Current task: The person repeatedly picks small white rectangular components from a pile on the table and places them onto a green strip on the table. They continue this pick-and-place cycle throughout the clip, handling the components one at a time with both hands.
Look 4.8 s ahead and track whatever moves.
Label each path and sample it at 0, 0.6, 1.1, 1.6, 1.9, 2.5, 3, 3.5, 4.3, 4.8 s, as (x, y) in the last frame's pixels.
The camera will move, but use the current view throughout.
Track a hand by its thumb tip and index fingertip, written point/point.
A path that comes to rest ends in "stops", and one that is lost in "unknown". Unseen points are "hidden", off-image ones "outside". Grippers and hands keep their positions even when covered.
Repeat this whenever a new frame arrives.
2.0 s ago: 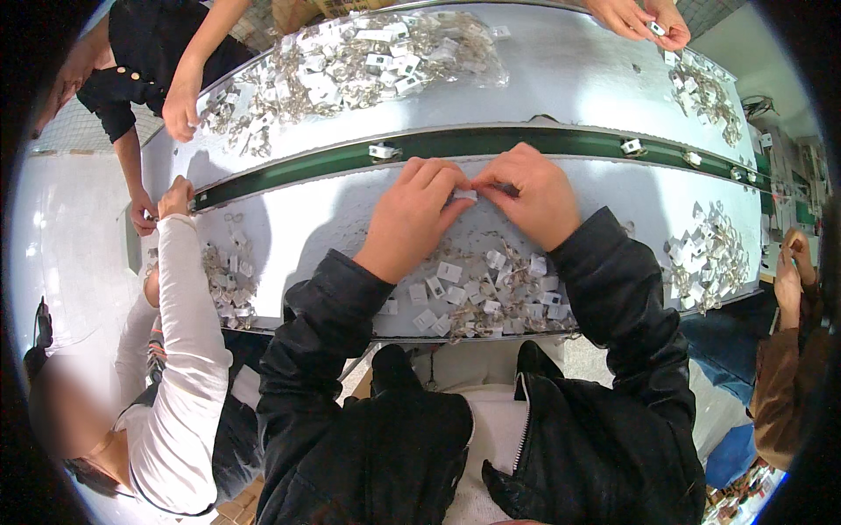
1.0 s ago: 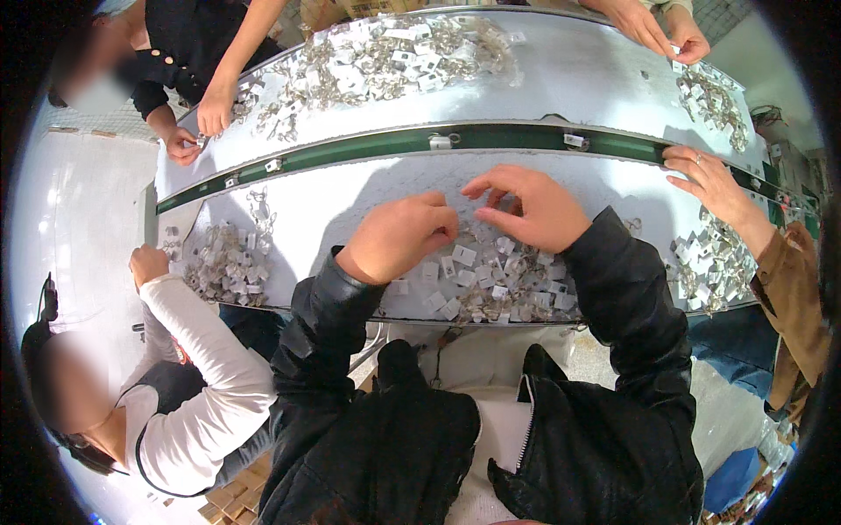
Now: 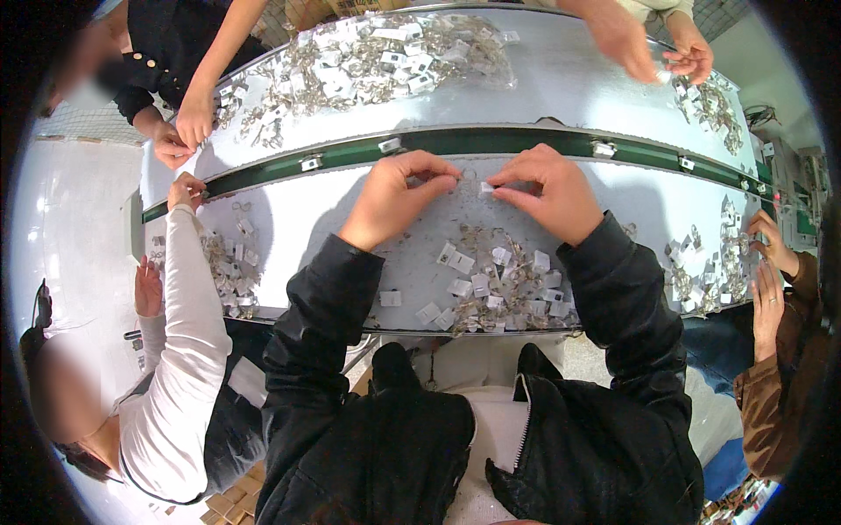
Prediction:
small white rectangular component: (488, 188) (484, 169) (472, 192) (447, 145) (488, 143) (488, 143) (488, 143) (488, 143) (488, 143) hidden
small white rectangular component: (447, 253) (447, 253) (447, 253) (447, 253) (442, 251) (455, 180) (468, 198) (440, 153) (463, 139) (463, 139)
small white rectangular component: (463, 262) (463, 262) (463, 262) (463, 262) (463, 262) (463, 262) (463, 262) (463, 262) (451, 185) (469, 199)
left hand: (448, 186)/(454, 175) (451, 167)/(452, 160) (460, 201)/(465, 185) (438, 156)/(448, 139) (440, 268)/(456, 247) (453, 194)/(459, 170) (463, 205)/(470, 190) (431, 153)/(439, 146) (444, 196)/(450, 172) (461, 211)/(470, 190)
right hand: (501, 193)/(500, 187) (488, 184)/(481, 168) (484, 201)/(487, 181) (494, 177)/(491, 146) (492, 191)/(486, 173) (501, 191)/(494, 174) (485, 206)/(492, 183) (507, 178)/(502, 152) (480, 218)/(479, 204) (486, 197)/(483, 191)

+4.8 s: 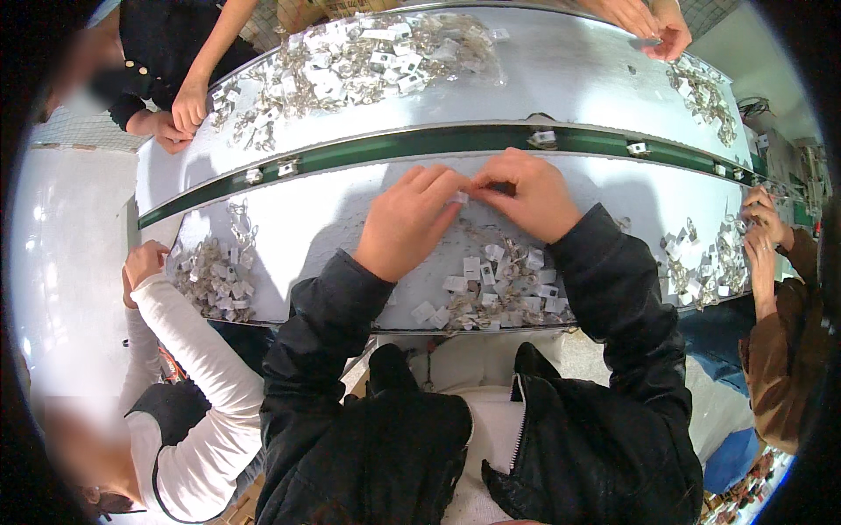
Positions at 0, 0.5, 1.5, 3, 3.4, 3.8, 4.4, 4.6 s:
small white rectangular component: (461, 197) (439, 180) (532, 141) hidden hidden hidden hidden hidden
small white rectangular component: hidden hidden hidden (469, 168) (455, 194) (444, 173) (445, 142) (445, 142)
small white rectangular component: (385, 298) (385, 298) (385, 298) (385, 298) (385, 298) (385, 298) (388, 296) (431, 209)
left hand: (454, 210)/(462, 188) (432, 189)/(434, 174) (455, 150)/(479, 138) (432, 174)/(436, 162) (446, 202)/(456, 186) (427, 179)/(436, 163) (389, 300)/(384, 281) (430, 222)/(428, 201)
right hand: (478, 195)/(476, 189) (477, 220)/(476, 193) (494, 212)/(498, 196) (482, 187)/(474, 171) (474, 201)/(473, 188) (474, 188)/(472, 161) (476, 198)/(468, 177) (461, 213)/(452, 187)

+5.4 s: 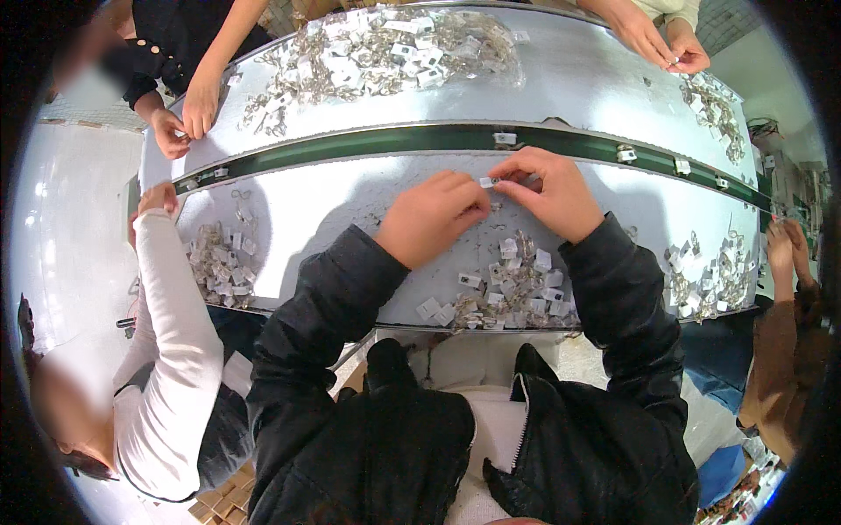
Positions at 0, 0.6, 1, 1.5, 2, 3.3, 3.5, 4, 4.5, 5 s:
small white rectangular component: (486, 182) (477, 190) (462, 142) (547, 146) (547, 146) (547, 146) hidden hidden hidden hidden
small white rectangular component: hidden hidden hidden (486, 188) (470, 177) (505, 191) (504, 195) (431, 142) (694, 168) (694, 168)
small white rectangular component: hidden hidden hidden hidden hidden (543, 252) (543, 252) (543, 252) (515, 219) (485, 187)
left hand: (476, 212)/(479, 202) (472, 196)/(473, 178) (447, 175)/(464, 160) (463, 202)/(479, 178) (464, 186)/(467, 172) (489, 220)/(496, 202) (487, 204)/(488, 187) (425, 155)/(427, 139) (520, 255)/(548, 243) (469, 197)/(469, 183)
right hand: (503, 189)/(497, 177) (496, 192)/(493, 170) (509, 168)/(506, 143) (491, 202)/(483, 172) (499, 201)/(495, 186) (512, 188)/(514, 179) (510, 194)/(509, 186) (516, 181)/(514, 147) (532, 156)/(531, 128) (489, 197)/(488, 174)

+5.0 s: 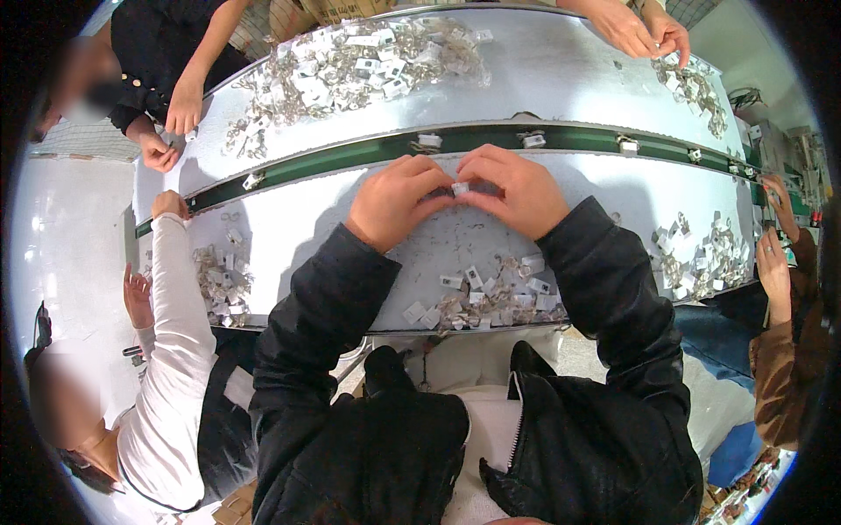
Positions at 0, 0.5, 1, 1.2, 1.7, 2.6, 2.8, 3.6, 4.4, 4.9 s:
small white rectangular component: (460, 189) (468, 182) (469, 191) (470, 193) (409, 145) (409, 145) (409, 145) (409, 145) (409, 145) hidden
small white rectangular component: hidden hidden hidden hidden hidden (457, 191) (456, 189) (453, 139) stops
small white rectangular component: hidden hidden hidden hidden hidden hidden hidden (482, 254) (442, 189) (454, 187)
left hand: (447, 201)/(445, 186) (450, 191)/(446, 182) (465, 203)/(459, 186) (461, 207)/(458, 184) (415, 206)/(412, 186) (450, 192)/(454, 176) (449, 205)/(454, 185) (461, 258)/(479, 243) (428, 199)/(436, 179) (449, 201)/(452, 182)
right hand: (466, 198)/(463, 176) (477, 187)/(476, 169) (486, 204)/(486, 184) (482, 198)/(480, 180) (479, 207)/(474, 199) (470, 210)/(466, 186) (462, 206)/(468, 175) (481, 188)/(477, 162) (476, 197)/(473, 191) (467, 199)/(467, 171)

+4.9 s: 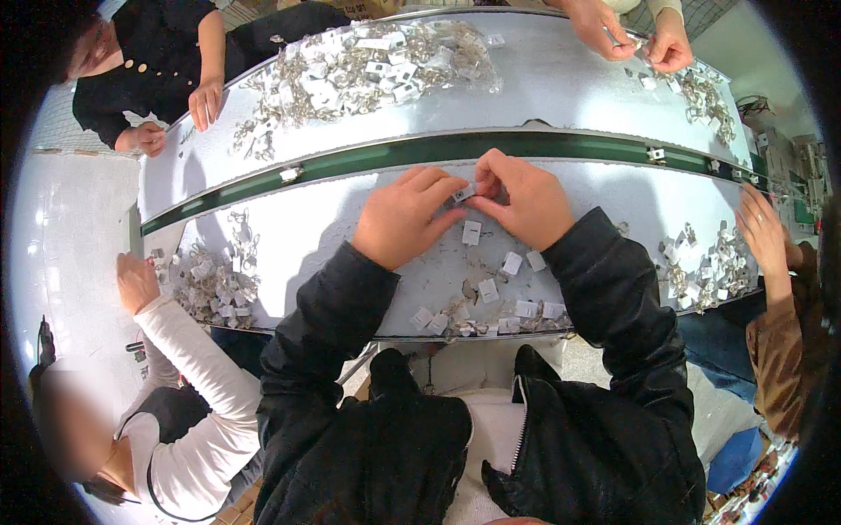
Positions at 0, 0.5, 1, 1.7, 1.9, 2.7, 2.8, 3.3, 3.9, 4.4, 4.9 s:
clear plastic bag of components: (405, 59) (405, 59) (405, 59) (405, 59) (405, 59) (405, 59) (405, 59) (382, 61) (399, 168) (436, 203) (431, 237)
small white rectangular component: (464, 193) (449, 146) (532, 142) (532, 142) (532, 142) (532, 142) hidden hidden hidden hidden hidden
small white rectangular component: (472, 232) (472, 232) (451, 200) (451, 194) (474, 211) (427, 151) (431, 153) hidden hidden hidden hidden
left hand: (459, 207)/(462, 188) (440, 167)/(443, 153) (450, 214)/(452, 194) (442, 205)/(449, 187) (459, 218)/(467, 200) (420, 162)/(427, 150) (417, 160)/(425, 144) (371, 101)/(322, 45) (341, 201)/(287, 162) (343, 232)/(333, 213) (349, 214)/(340, 205)
right hand: (477, 206)/(477, 177) (493, 185)/(491, 152) (480, 213)/(478, 201) (483, 208)/(483, 198) (489, 199)/(489, 189) (496, 178)/(495, 162) (502, 171)/(500, 156) (458, 95)/(440, 25) (506, 166)/(493, 97) (504, 156)/(521, 149) (518, 200)/(526, 184)

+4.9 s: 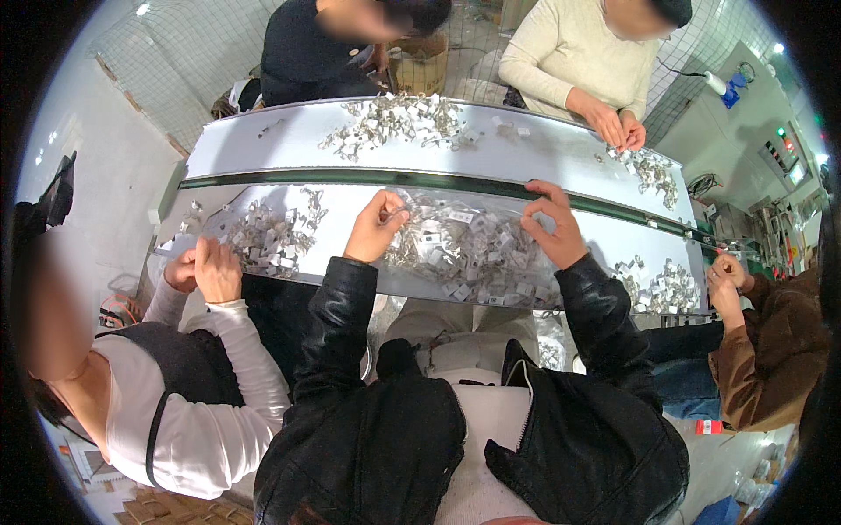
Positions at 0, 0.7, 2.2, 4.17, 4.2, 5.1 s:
clear plastic bag of components: (463, 236) (477, 253) (510, 228) (544, 85) (542, 80) outside
left hand: (406, 213)/(399, 207) (429, 208)/(433, 212) (513, 217)/(523, 207) (481, 48)/(493, 13) (484, 45)/(490, 9) outside
right hand: (522, 220)/(527, 211) (516, 244)/(520, 232) (508, 171)/(484, 174) (481, 201)/(436, 213) (479, 204)/(437, 214) (494, 187)/(464, 181)

